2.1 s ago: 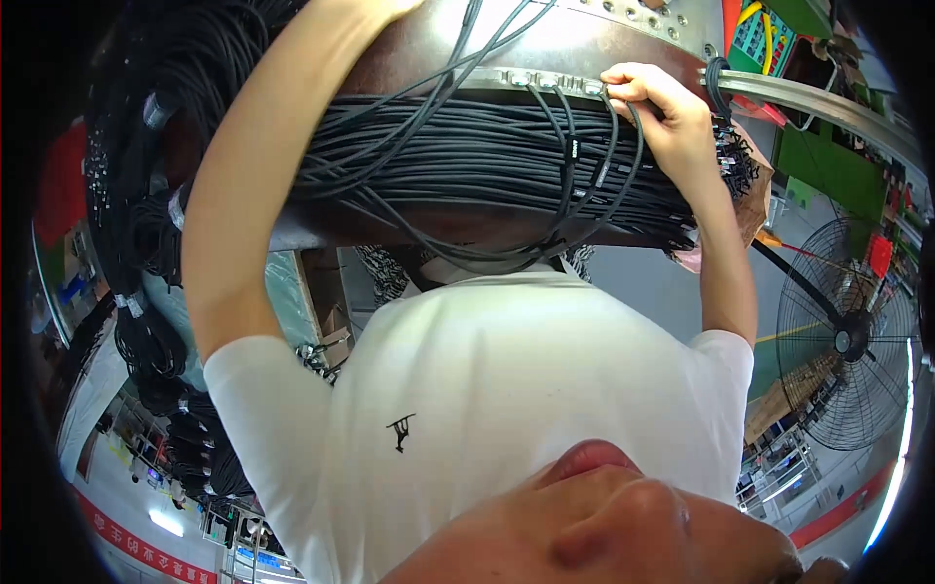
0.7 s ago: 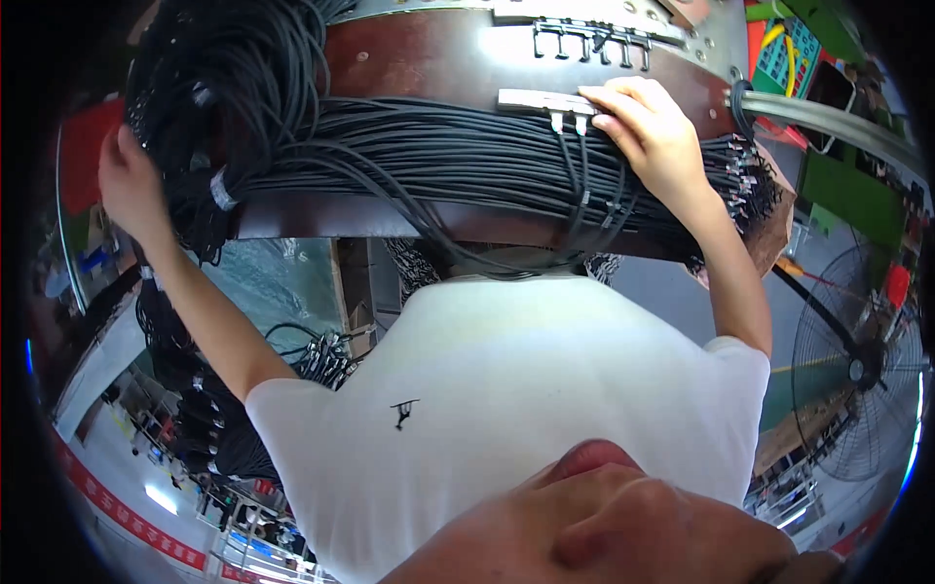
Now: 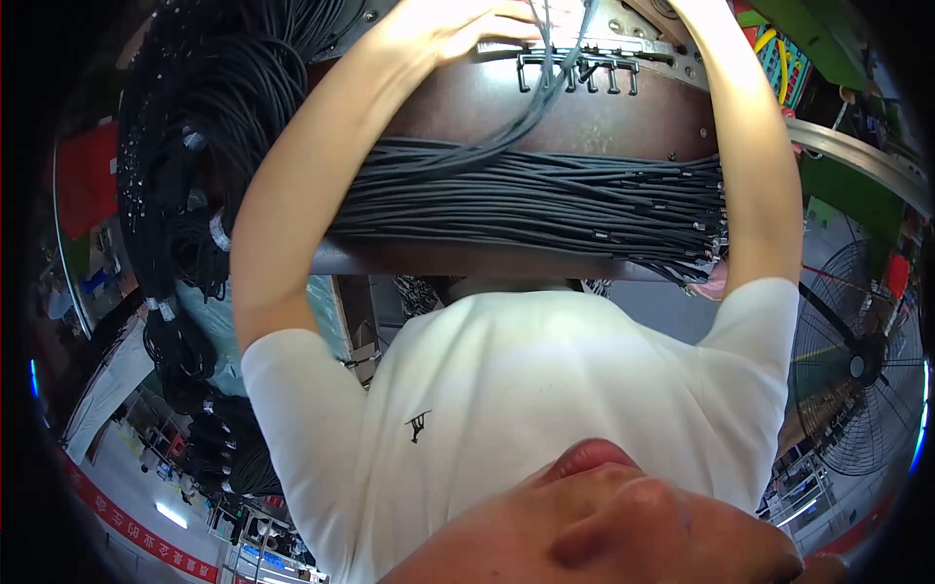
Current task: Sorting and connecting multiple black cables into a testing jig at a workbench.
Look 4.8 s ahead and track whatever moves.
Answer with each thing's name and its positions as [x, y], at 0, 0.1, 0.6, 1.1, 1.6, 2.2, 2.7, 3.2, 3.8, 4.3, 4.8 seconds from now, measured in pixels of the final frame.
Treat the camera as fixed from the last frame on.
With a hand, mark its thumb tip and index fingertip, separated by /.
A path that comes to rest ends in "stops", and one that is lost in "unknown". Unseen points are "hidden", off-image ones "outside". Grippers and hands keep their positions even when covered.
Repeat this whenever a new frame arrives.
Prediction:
bunch of four black cables: [538, 105] [540, 106] [544, 102] [556, 94] [542, 96] [538, 97] [470, 135] stops
left hand: outside outside outside outside outside outside outside [467, 119]/[492, 89] [391, 254]/[388, 235] [389, 238]/[389, 228] [551, 324]/[576, 260]
right hand: outside outside outside outside outside outside outside outside [650, 259]/[658, 240] [660, 248]/[656, 232] [704, 136]/[709, 103]

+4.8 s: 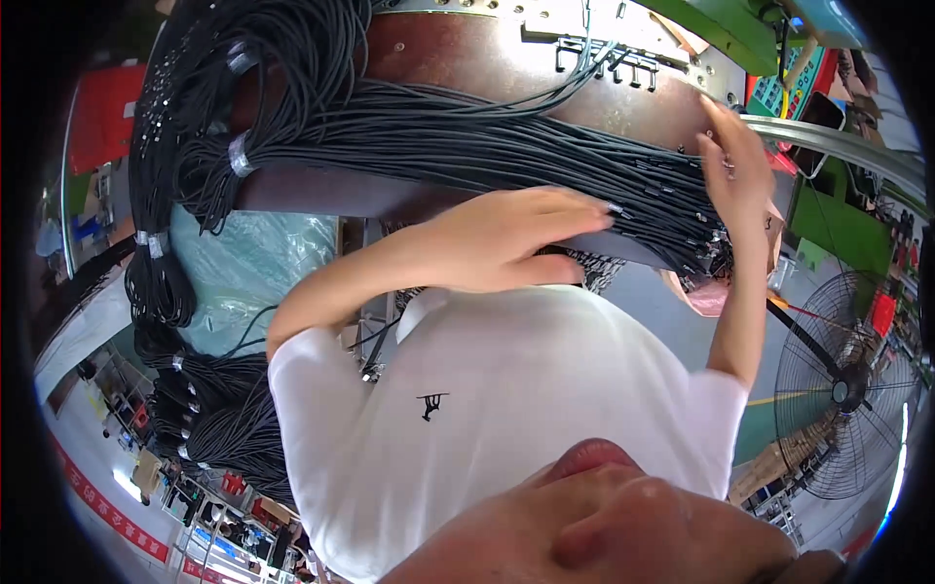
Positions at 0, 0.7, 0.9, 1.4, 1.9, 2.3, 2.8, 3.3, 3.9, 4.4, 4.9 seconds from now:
slotted metal jig bar: [606, 44] [606, 44] [606, 44] [637, 102] [638, 132] [633, 127] [631, 131] [626, 133] [625, 132] [619, 116] [614, 125]
bunch of four black cables: hidden [554, 98] [547, 140] [676, 208] [596, 171] [528, 154] [566, 165] [577, 173] [586, 175] [603, 183] [623, 188]
black branched plastic sprue: [606, 61] [803, 220] hidden hidden hidden hidden hidden hidden hidden hidden hidden
left hand: [565, 279]/[594, 224] [497, 96]/[496, 83] [549, 149]/[537, 131] [692, 224]/[680, 249] [621, 169]/[631, 204] [557, 144]/[583, 154] [573, 136]/[602, 165] [589, 141]/[614, 170] [597, 142]/[618, 178] [623, 155]/[630, 187] [648, 174]/[657, 219]
right hand: [715, 142]/[722, 113] [804, 217]/[810, 195] [695, 114]/[699, 89] [661, 97]/[655, 82] [715, 208]/[728, 184] [690, 154]/[690, 141] [618, 135]/[625, 129] [645, 131]/[645, 113] [647, 160]/[637, 138] [658, 147]/[654, 127] [662, 144]/[666, 137]

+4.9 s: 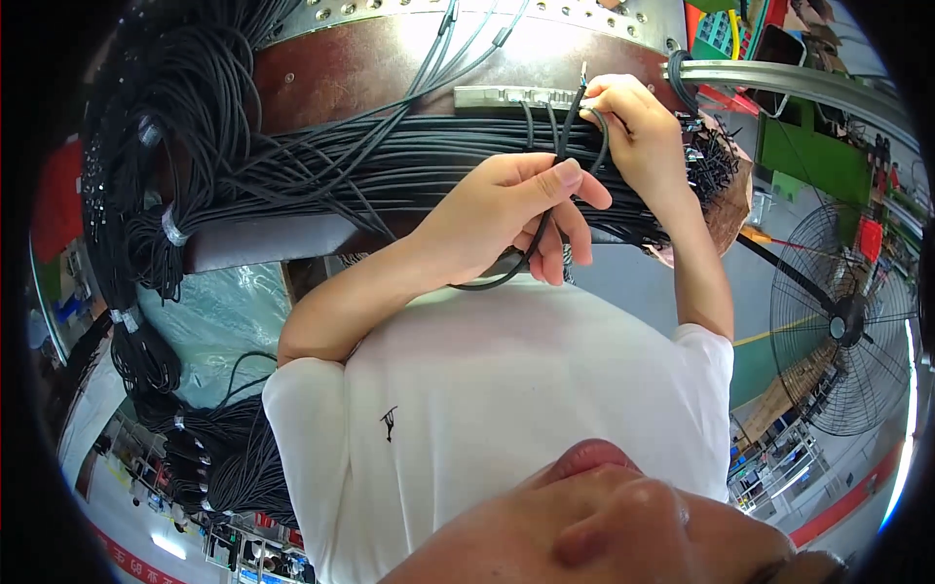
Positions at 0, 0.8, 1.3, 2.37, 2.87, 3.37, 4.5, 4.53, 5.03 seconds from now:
slotted metal jig bar: [538, 99] [546, 100] [564, 108] [551, 105] hidden hidden hidden hidden hidden
bunch of four black cables: [427, 79] [451, 66] [470, 58] hidden hidden hidden hidden hidden hidden
bunch of four black cables: [558, 168] [567, 199] [572, 203] [549, 199] [483, 66] [485, 61] [464, 58] stops
left hand: [572, 156]/[596, 201] [443, 25]/[460, 34] outside [100, 181]/[99, 212] outside outside [372, 66]/[372, 46] [352, 162]/[370, 138] [352, 227]/[348, 210]
right hand: [595, 109]/[597, 101] [616, 115]/[620, 105] [625, 22]/[618, 7] [579, 76]/[576, 43] outside outside [682, 57]/[695, 29] [721, 118]/[734, 93] [609, 238]/[610, 218]

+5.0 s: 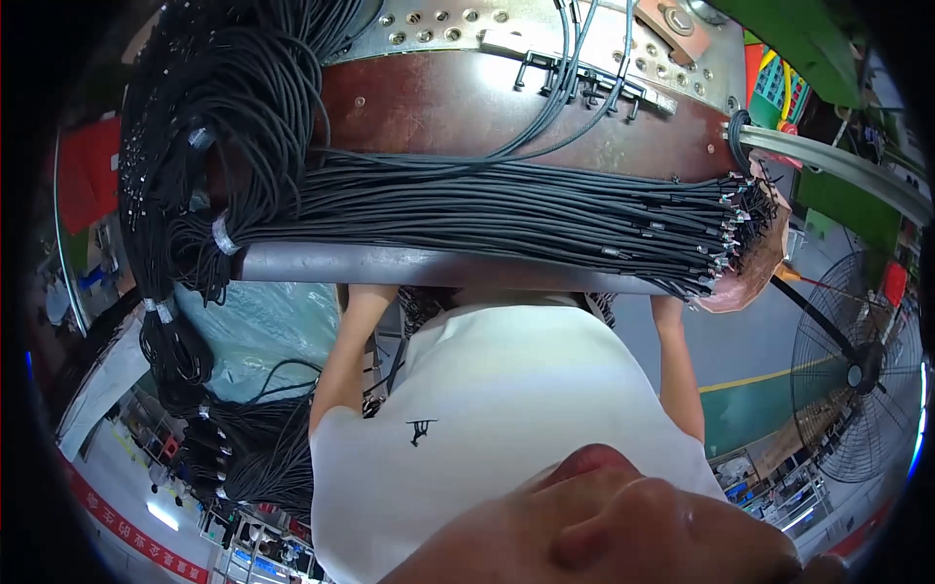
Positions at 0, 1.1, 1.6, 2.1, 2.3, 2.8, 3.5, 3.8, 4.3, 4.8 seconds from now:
slotted metal jig bar: [579, 70] [579, 70] [579, 70] [579, 70] [579, 70] [579, 70] [587, 160] [592, 168] [596, 165] [586, 174]
bunch of four black cables: hidden hidden [575, 169] [687, 237] [611, 202] [712, 181] [564, 206] [559, 202] [553, 214] [553, 226]
black branched plastic sprue: [579, 83] [584, 94] [778, 246] hidden hidden hidden hidden hidden hidden hidden
left hand: [402, 245]/[399, 228] [547, 203]/[537, 147] [567, 189]/[537, 196] [690, 268]/[681, 282] [611, 235]/[617, 237] [715, 200]/[707, 182] [575, 231]/[591, 239] [568, 220]/[587, 230] [558, 224]/[583, 255] [553, 226]/[573, 243]
right hand: [648, 275]/[651, 256] [605, 109]/[628, 74] [769, 247]/[785, 240] [744, 227]/[706, 199] [623, 220]/[608, 185] [747, 200]/[755, 196] [620, 165]/[619, 149] [608, 187]/[614, 161] [578, 167]/[593, 163] [620, 188]/[615, 174]

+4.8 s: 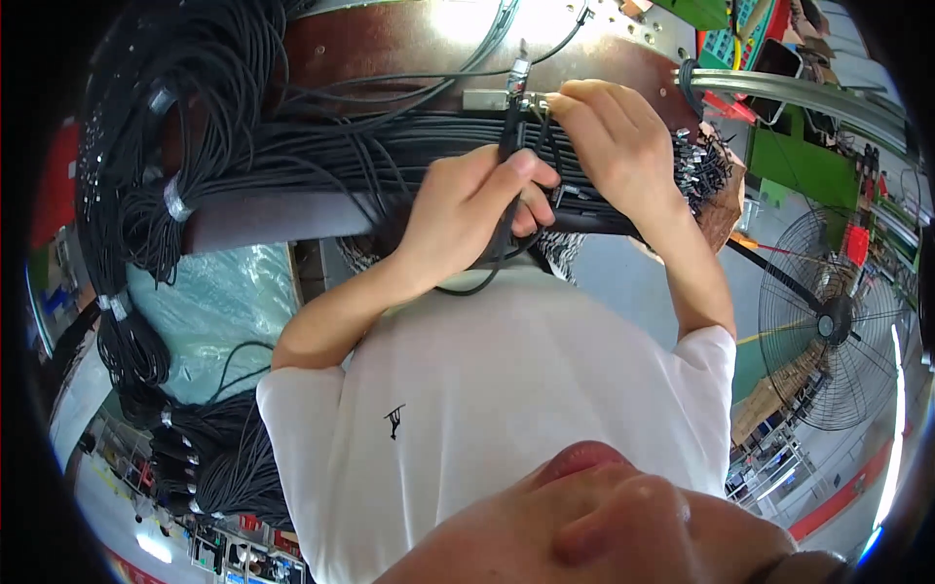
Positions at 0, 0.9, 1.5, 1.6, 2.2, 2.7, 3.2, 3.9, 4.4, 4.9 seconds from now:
slotted metal jig bar: [546, 105] [545, 102] [548, 104] [548, 102] [568, 109] [568, 109] [543, 106] hidden hidden hidden
bunch of four black cables: [470, 67] [470, 67] [470, 67] [470, 67] [517, 48] [527, 79] hidden hidden hidden hidden
bunch of four black cables: [514, 158] [559, 155] [585, 204] [573, 200] [577, 205] [577, 205] [563, 203] [505, 52] [532, 54] [537, 51]
left hand: [517, 144]/[537, 169] [574, 155]/[588, 194] [576, 120]/[562, 134] [494, 35]/[501, 57] outside [565, 8]/[574, 36] [148, 83]/[187, 92] outside outside outside
right hand: [581, 119]/[575, 103] [595, 114]/[594, 107] [610, 122]/[617, 108] [612, 127]/[616, 113] outside outside [563, 102]/[562, 73] outside outside outside

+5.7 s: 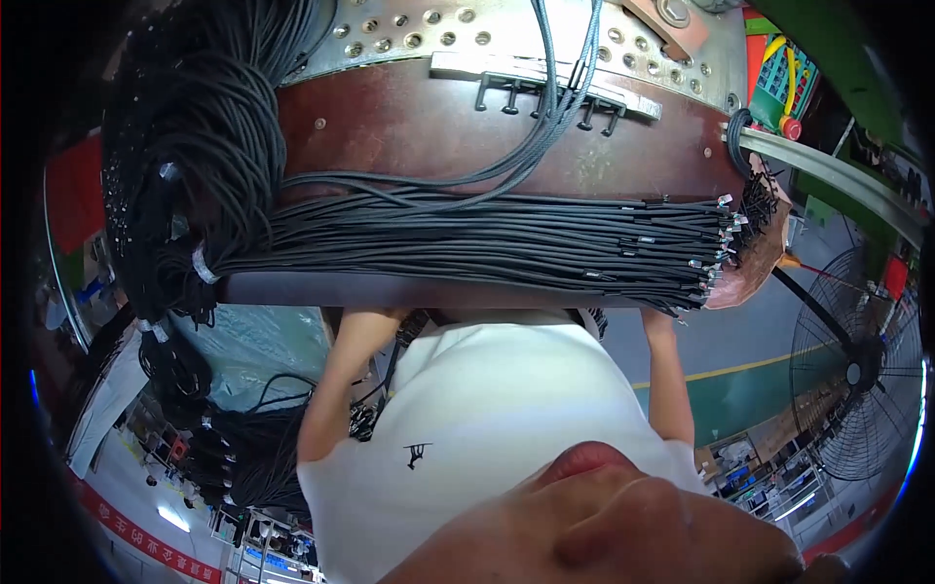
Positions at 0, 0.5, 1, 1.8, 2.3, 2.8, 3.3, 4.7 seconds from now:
slotted metal jig bar: [549, 79] [549, 79] [549, 79] [549, 79] [549, 79] [549, 79] [571, 197] [588, 201]
bunch of four black cables: hidden hidden hidden [554, 192] [710, 225] [533, 224] [541, 227] [538, 244]
black branched plastic sprue: [548, 99] [548, 99] [548, 99] [773, 248] hidden hidden hidden hidden
left hand: [404, 304]/[405, 288] [389, 261]/[383, 245] [431, 316]/[432, 290] [516, 204]/[509, 184] [715, 238]/[690, 243] [544, 231]/[571, 234] [548, 239]/[560, 231] [537, 246]/[574, 261]
right hand: [639, 285]/[648, 262] [645, 264]/[642, 246] [723, 263]/[733, 248] [767, 254]/[787, 237] [687, 271]/[699, 249] [622, 179]/[606, 142] [600, 179]/[598, 163] [569, 195]/[567, 183]

